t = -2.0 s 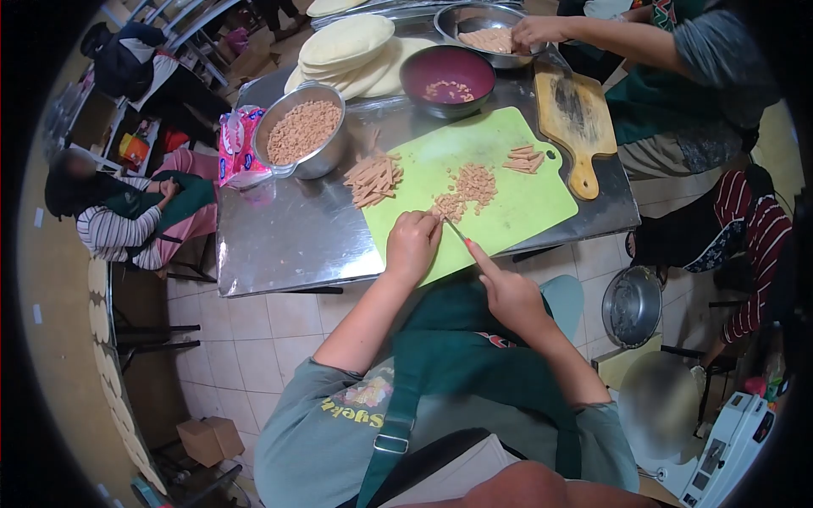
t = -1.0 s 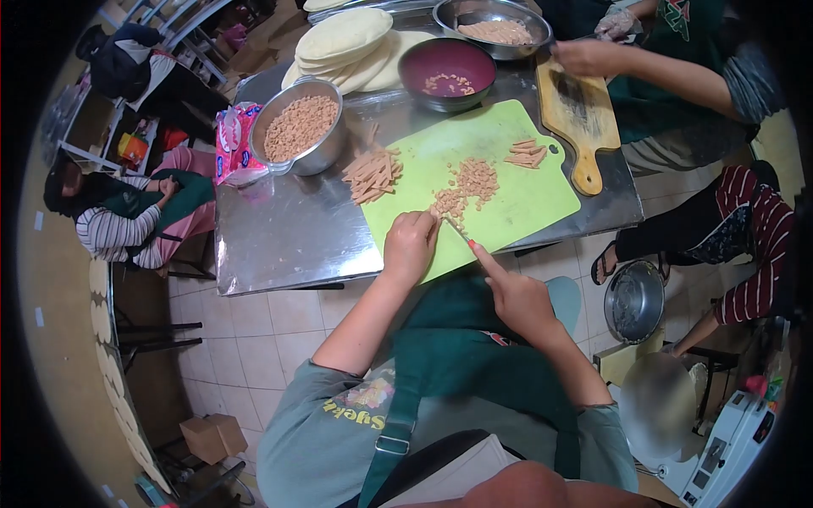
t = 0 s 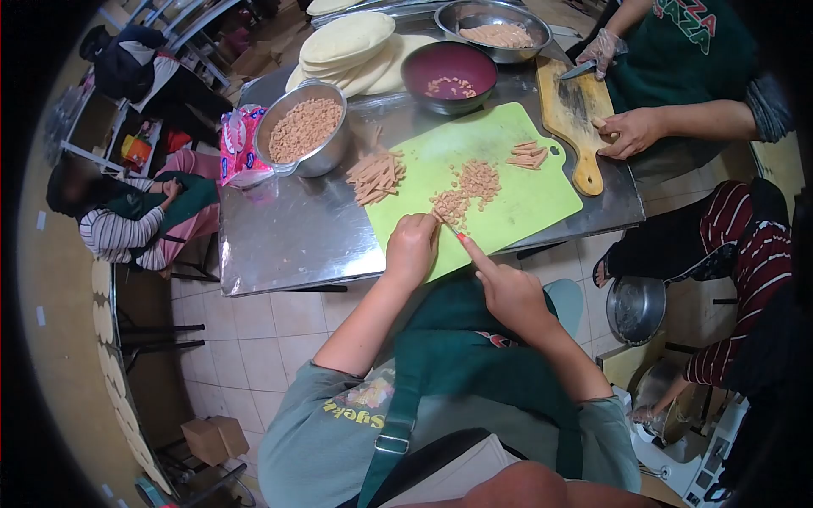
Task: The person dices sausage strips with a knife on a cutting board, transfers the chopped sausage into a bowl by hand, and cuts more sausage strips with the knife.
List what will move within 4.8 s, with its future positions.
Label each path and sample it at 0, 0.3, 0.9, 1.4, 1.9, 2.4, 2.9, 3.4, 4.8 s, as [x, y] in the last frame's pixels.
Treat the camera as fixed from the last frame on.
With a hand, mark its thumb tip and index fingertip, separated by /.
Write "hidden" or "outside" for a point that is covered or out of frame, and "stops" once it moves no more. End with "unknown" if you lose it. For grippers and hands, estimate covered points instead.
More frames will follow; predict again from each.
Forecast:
red-handled knife: [461, 236] [452, 229] [469, 236] [463, 222] [451, 214] [471, 232] [453, 223] [455, 224] [453, 230]
right hand: [481, 278]/[469, 239] [474, 270]/[459, 231] [491, 274]/[479, 235] [482, 263]/[472, 223] [471, 252]/[457, 215] [492, 272]/[480, 233] [483, 262]/[459, 224] [483, 266]/[460, 225] [474, 272]/[459, 234]

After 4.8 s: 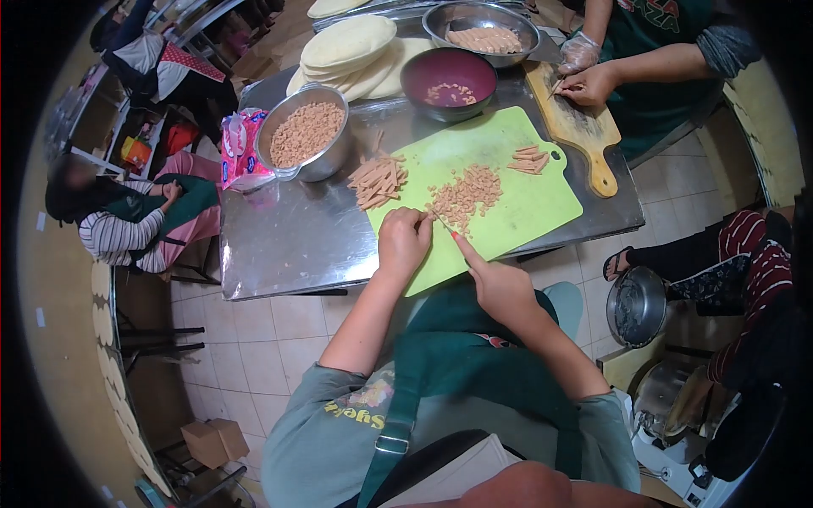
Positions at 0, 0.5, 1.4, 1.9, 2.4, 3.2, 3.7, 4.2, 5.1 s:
red-handled knife: [455, 235] [450, 232] [450, 237] [451, 238] [454, 236] [447, 242] [456, 246] [470, 223] [511, 162]
left hand: [429, 220]/[424, 220] [428, 220]/[423, 223] [427, 222]/[420, 225] [428, 222]/[420, 226] [425, 225]/[419, 229] [424, 225]/[417, 227] [425, 223]/[418, 226] [416, 223]/[418, 218] [456, 242]/[426, 191]
right hand: [476, 276]/[461, 239] [472, 273]/[459, 234] [478, 277]/[458, 239] [476, 276]/[457, 239] [477, 273]/[460, 236] [471, 275]/[453, 241] [479, 280]/[463, 243] [484, 270]/[476, 229] [517, 197]/[516, 175]

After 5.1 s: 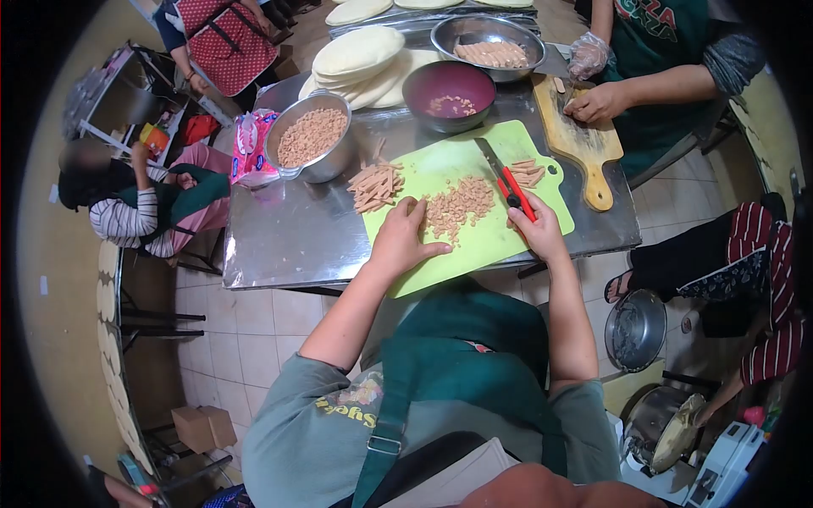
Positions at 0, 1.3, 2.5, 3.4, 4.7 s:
red-handled knife: [504, 175] [521, 176] [533, 177] [546, 175] [532, 175]
bunch of sausage strips: [526, 173] [526, 173] [526, 173] [525, 171] [429, 207]
pile of diced sausage: [459, 204] [479, 190] [488, 195] [472, 188] [472, 188]
left hand: [445, 250]/[420, 199] [427, 197]/[431, 179] [493, 184]/[489, 165] [532, 183]/[534, 175] [431, 222]/[433, 200]
right hand: [508, 210]/[509, 188] [518, 209]/[518, 186] [528, 207]/[527, 187] [536, 204]/[538, 185] [528, 204]/[529, 187]

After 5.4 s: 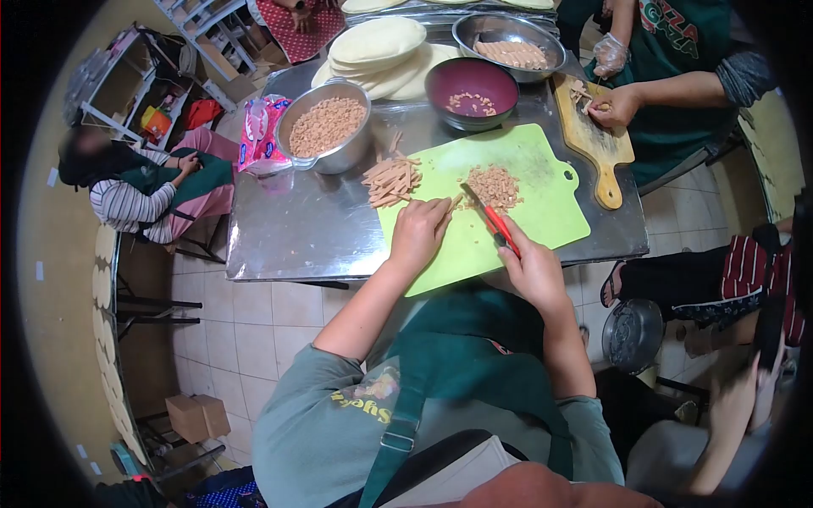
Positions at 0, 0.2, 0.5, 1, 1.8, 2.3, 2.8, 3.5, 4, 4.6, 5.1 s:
red-handled knife: [490, 215] [484, 222] [490, 223] [483, 234] [499, 224] [481, 215] [493, 229] [482, 214] [489, 240] [480, 232] [471, 218]
bunch of sausage strips: [451, 204] [452, 209] [455, 209] [450, 213] [465, 203] [467, 200] [467, 201] [465, 201] [462, 205] stops
left hand: [450, 220]/[449, 201] [452, 221]/[450, 200] [452, 220]/[451, 203] [453, 226]/[445, 195] [465, 210]/[465, 196] [466, 211]/[466, 201] [464, 210]/[463, 204] [462, 211]/[463, 202] [460, 210]/[458, 205] stops
right hand: [503, 251]/[505, 216] [498, 261]/[497, 225] [501, 264]/[502, 227] [500, 269]/[499, 234] [511, 263]/[510, 227] [495, 260]/[488, 217] [505, 274]/[501, 229] [501, 265]/[489, 217] [506, 286]/[499, 243] [498, 282]/[485, 237] [491, 269]/[476, 221]

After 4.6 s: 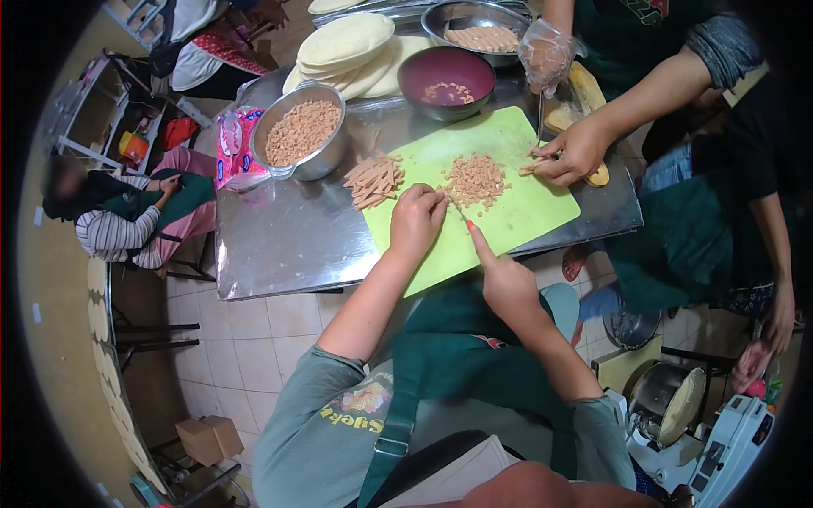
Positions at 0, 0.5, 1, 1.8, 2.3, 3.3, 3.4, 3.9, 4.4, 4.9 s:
red-handled knife: [469, 224] [458, 210] [455, 208] [450, 208] [468, 224] [446, 212] [448, 214] [458, 222] [455, 229] [448, 222]
bunch of sausage strips: [445, 194] [441, 196] [440, 197] [436, 200] [436, 200] [434, 202] [434, 203] stops
left hand: [445, 201]/[440, 196] [441, 205]/[440, 197] [441, 207]/[440, 201] [438, 209]/[436, 205] [435, 211]/[434, 208] [437, 216]/[433, 214] [435, 215]/[433, 212] stops
right hand: [491, 271]/[474, 228] [484, 259]/[464, 212] [483, 255]/[464, 208] [478, 257]/[457, 211] [491, 271]/[473, 227] [473, 255]/[452, 215] [477, 263]/[454, 219] [486, 272]/[465, 226] [482, 277]/[460, 232] [479, 269]/[457, 226]

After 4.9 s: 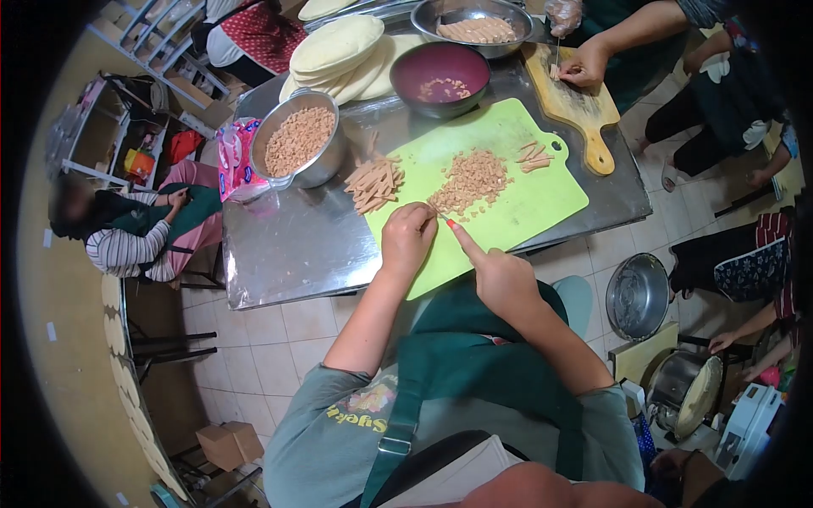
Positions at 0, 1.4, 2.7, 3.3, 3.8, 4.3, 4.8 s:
red-handled knife: [450, 222] [468, 238] [468, 224] [448, 218] [456, 223] stops
bunch of sausage strips: hidden [409, 226] [430, 213] stops
left hand: [433, 219]/[430, 216] [396, 233]/[394, 225] [432, 226]/[426, 208] [432, 217]/[428, 213] [431, 218]/[426, 216] [430, 221]/[426, 220] [428, 221]/[424, 223]
right hand: [484, 269]/[459, 226] [491, 276]/[475, 238] [497, 265]/[476, 223] [480, 264]/[454, 219] [489, 273]/[465, 227] stops

